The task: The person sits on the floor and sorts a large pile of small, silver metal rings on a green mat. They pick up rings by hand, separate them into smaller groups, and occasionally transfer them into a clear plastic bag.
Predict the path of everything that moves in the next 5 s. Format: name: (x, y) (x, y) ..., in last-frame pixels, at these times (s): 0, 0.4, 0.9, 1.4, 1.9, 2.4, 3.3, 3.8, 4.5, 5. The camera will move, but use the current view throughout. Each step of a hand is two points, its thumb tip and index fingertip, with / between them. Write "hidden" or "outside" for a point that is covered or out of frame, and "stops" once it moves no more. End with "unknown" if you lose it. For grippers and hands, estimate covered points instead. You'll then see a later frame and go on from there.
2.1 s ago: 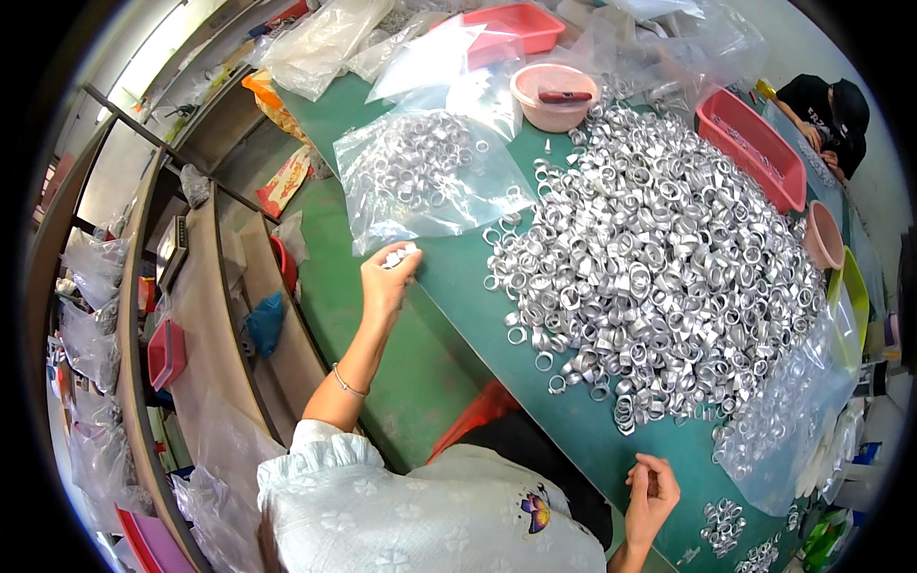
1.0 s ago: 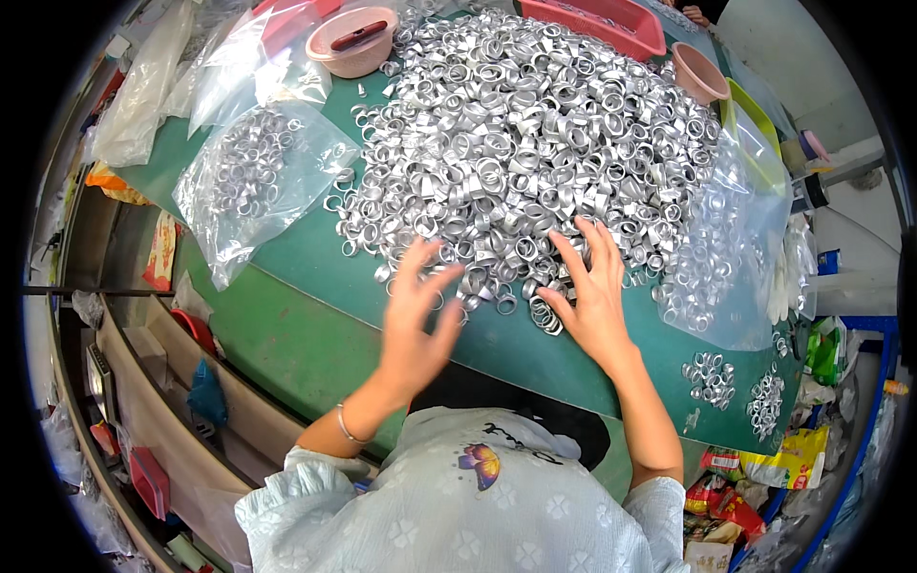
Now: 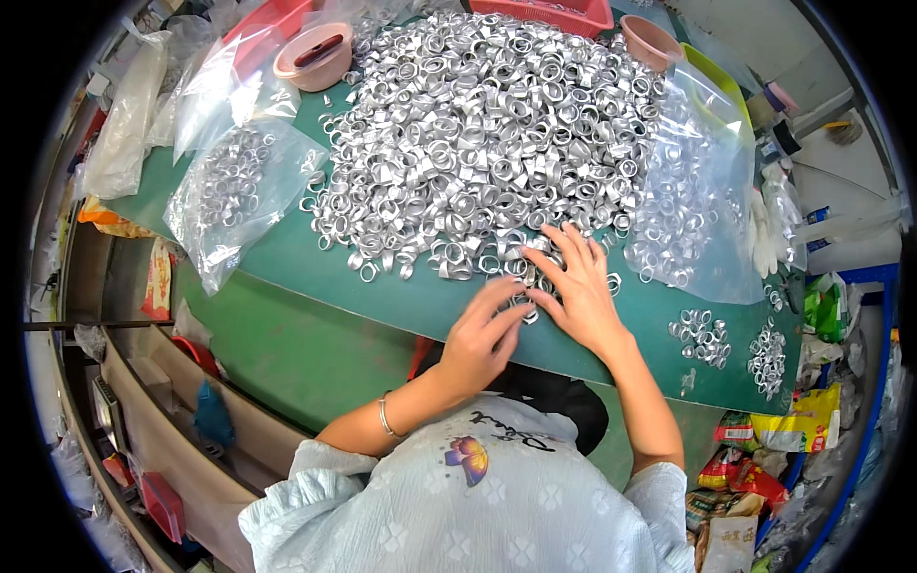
handful of silver rings: hidden hidden hidden hidden hidden hidden (531, 327) (523, 349) (517, 329) (514, 332)
silver metal ring: hidden hidden hidden hidden hidden hidden hidden hidden (581, 330) (756, 355)
left hand: (515, 325)/(530, 307) (496, 307)/(510, 287) (491, 308)/(502, 288) (501, 312)/(509, 294) (496, 310)/(505, 293) (490, 319)/(501, 302) (546, 344)/(556, 319) (539, 330)/(561, 327) (554, 335)/(557, 314) (544, 325)/(558, 325)
right hand: (545, 288)/(541, 252) (603, 300)/(610, 278) (536, 290)/(534, 275) (613, 180)/(607, 184) (590, 249)/(586, 212) (585, 319)/(586, 297) (575, 302)/(591, 285) (595, 295)/(604, 286) (600, 327)/(594, 327) (758, 354)/(759, 359)

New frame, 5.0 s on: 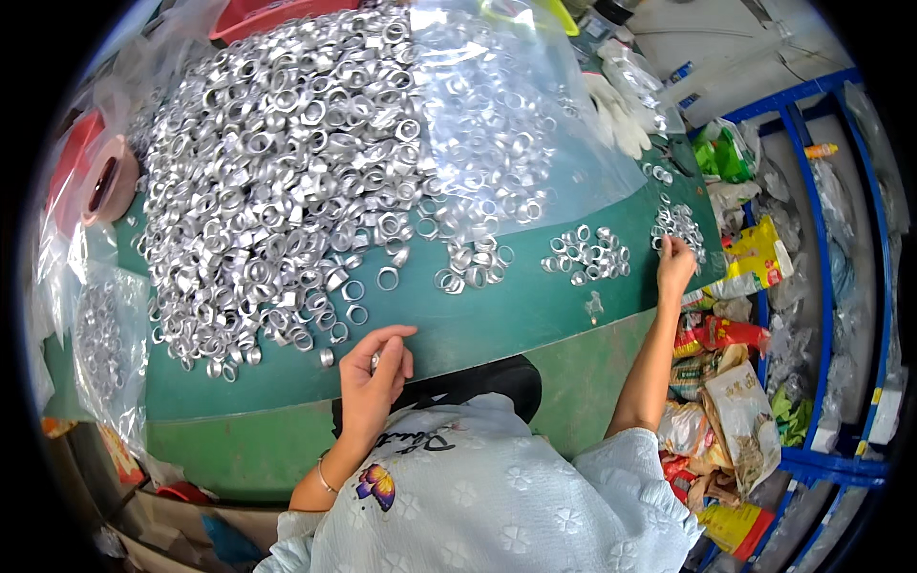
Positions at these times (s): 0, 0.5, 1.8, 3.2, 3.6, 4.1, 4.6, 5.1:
handful of silver rings: (375, 361) (393, 365) (407, 345) (410, 349) (420, 343) (412, 353) (431, 359) (425, 374)
silver metal ring: hidden hidden hidden (488, 285) (515, 280) hidden hidden hidden
left hand: (400, 339)/(416, 329) (417, 356)/(426, 329) (439, 343)/(433, 310) (443, 338)/(442, 308) (456, 330)/(454, 301) (443, 339)/(446, 309) (428, 327)/(460, 328) (434, 330)/(454, 344)
right hand: (668, 237)/(671, 241) (473, 264)/(479, 247) (468, 296)/(464, 298) (499, 286)/(488, 282) (521, 290)/(523, 286) (514, 270)/(518, 262) (506, 282)/(514, 270) (520, 274)/(524, 255)

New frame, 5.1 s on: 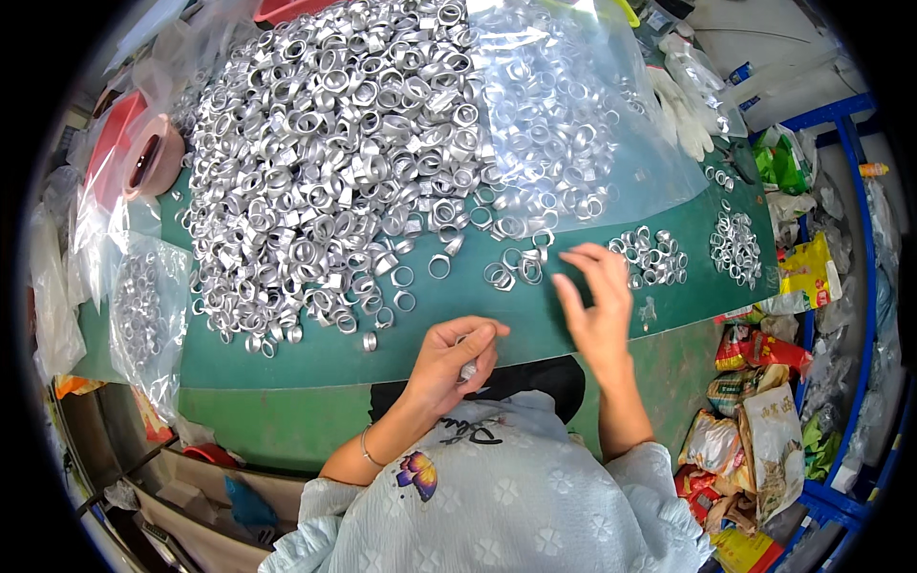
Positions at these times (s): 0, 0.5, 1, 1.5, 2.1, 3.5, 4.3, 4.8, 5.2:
handful of silver rings: (467, 368) (483, 342) (474, 337) (494, 329) (469, 341) (468, 348) (491, 345) (459, 335) (463, 351)
silver metal ring: hidden hidden (536, 268) (505, 318) hidden hidden hidden hidden hidden
left hand: (481, 323)/(501, 339) (517, 340)/(520, 309) (492, 319)/(499, 317) (515, 329)/(510, 305) (480, 331)/(495, 318) (485, 334)/(492, 328) (513, 345)/(508, 308) (475, 324)/(482, 302) (457, 317)/(481, 322)
right hand: (574, 271)/(580, 252) (548, 315)/(541, 292) (532, 284)/(542, 258) (511, 341)/(514, 307) (663, 254)/(669, 250) (707, 236)/(712, 240) (516, 320)/(507, 311) (536, 270)/(537, 265) (516, 287)/(525, 264)

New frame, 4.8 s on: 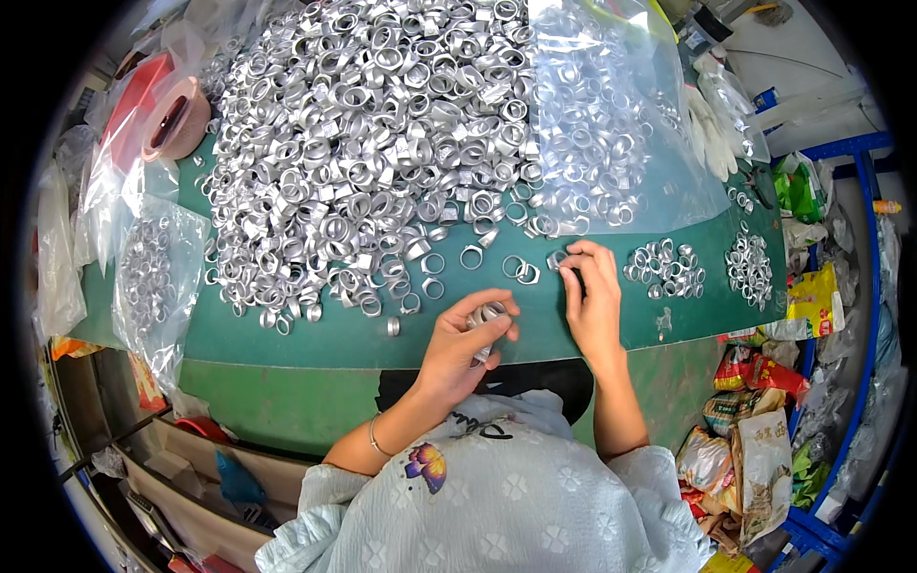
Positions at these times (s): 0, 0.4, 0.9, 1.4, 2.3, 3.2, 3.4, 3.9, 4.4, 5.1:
handful of silver rings: (486, 327) (489, 343) (497, 335) (477, 333) (484, 323) (466, 307) (472, 304) (276, 337) (173, 327) hidden
left hand: (503, 318)/(511, 296) (487, 308)/(509, 316) (508, 308)/(529, 300) (490, 305)/(500, 308) (501, 304)/(517, 295) (494, 298)/(494, 271) (503, 304)/(497, 268) (263, 318)/(269, 299) (153, 326)/(160, 318) (165, 323)/(155, 310)
right hand: (564, 270)/(566, 266) (545, 284)/(556, 263) (530, 323)/(525, 294) (538, 260)/(534, 252) (530, 290)/(534, 259) (508, 302)/(502, 272) (505, 309)/(501, 271) (526, 284)/(517, 274) (515, 283)/(507, 279) (483, 247)/(475, 226)

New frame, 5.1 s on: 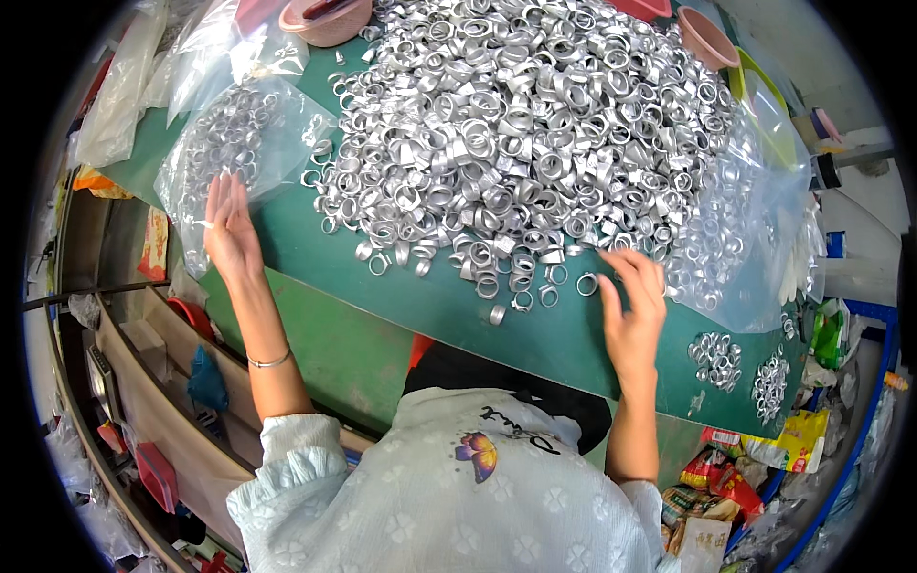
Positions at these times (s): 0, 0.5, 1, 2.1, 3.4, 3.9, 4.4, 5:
handful of silver rings: hidden hidden (530, 334) (513, 372) (483, 369) (460, 383) (466, 351) (485, 340)
silver metal ring: (497, 314) (497, 314) (497, 314) (497, 314) (497, 314) (500, 314) (505, 338) hidden
left hand: (227, 201)/(218, 184) (546, 362)/(553, 304) (539, 326)/(556, 325) (529, 346)/(553, 357) (508, 351)/(533, 350) (482, 344)/(500, 346) (501, 341)/(514, 333) (529, 357)/(525, 299)
right hand: (604, 280)/(609, 260) (587, 320)/(576, 322) (600, 296)/(610, 291) (563, 305)/(573, 289) (759, 367)/(768, 366) (501, 330)/(507, 303) (530, 313)/(537, 301) (547, 337)/(535, 310)

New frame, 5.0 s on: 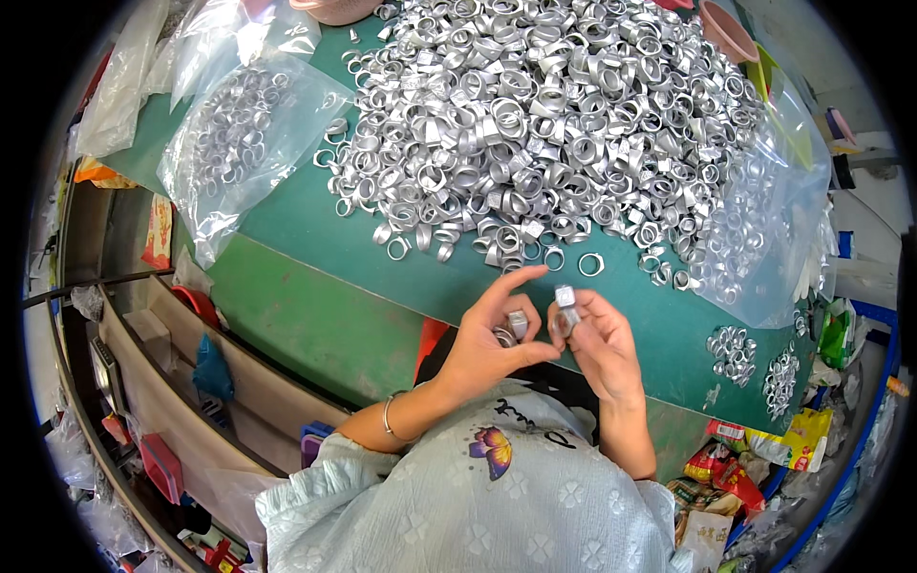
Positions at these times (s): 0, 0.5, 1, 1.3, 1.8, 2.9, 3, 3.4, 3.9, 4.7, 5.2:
handful of silver rings: (510, 329) (533, 334) (523, 334) (531, 326) (527, 341) (533, 342) (528, 336) (513, 333) (533, 328) (534, 335) (536, 350)
silver metal ring: hidden hidden hidden hidden hidden hidden (594, 250) (618, 296) (774, 382) hidden hidden
left hand: (556, 347)/(551, 287) (543, 315)/(554, 315) (533, 290)/(562, 298) (539, 282)/(568, 289) (540, 297)/(563, 297) (552, 309)/(566, 313) (549, 311)/(557, 314) (523, 299)/(533, 311) (531, 279)/(550, 293) (545, 304)/(552, 312) (559, 321)/(568, 317)
right hand: (574, 327)/(561, 298) (542, 339)/(552, 316) (585, 313)/(586, 290) (585, 309)/(586, 296) (594, 283)/(602, 281) (584, 248)/(591, 234) (590, 251)/(598, 246) (635, 295)/(630, 285) (774, 385)/(785, 381) (581, 324)/(600, 277) (641, 260)/(645, 252)

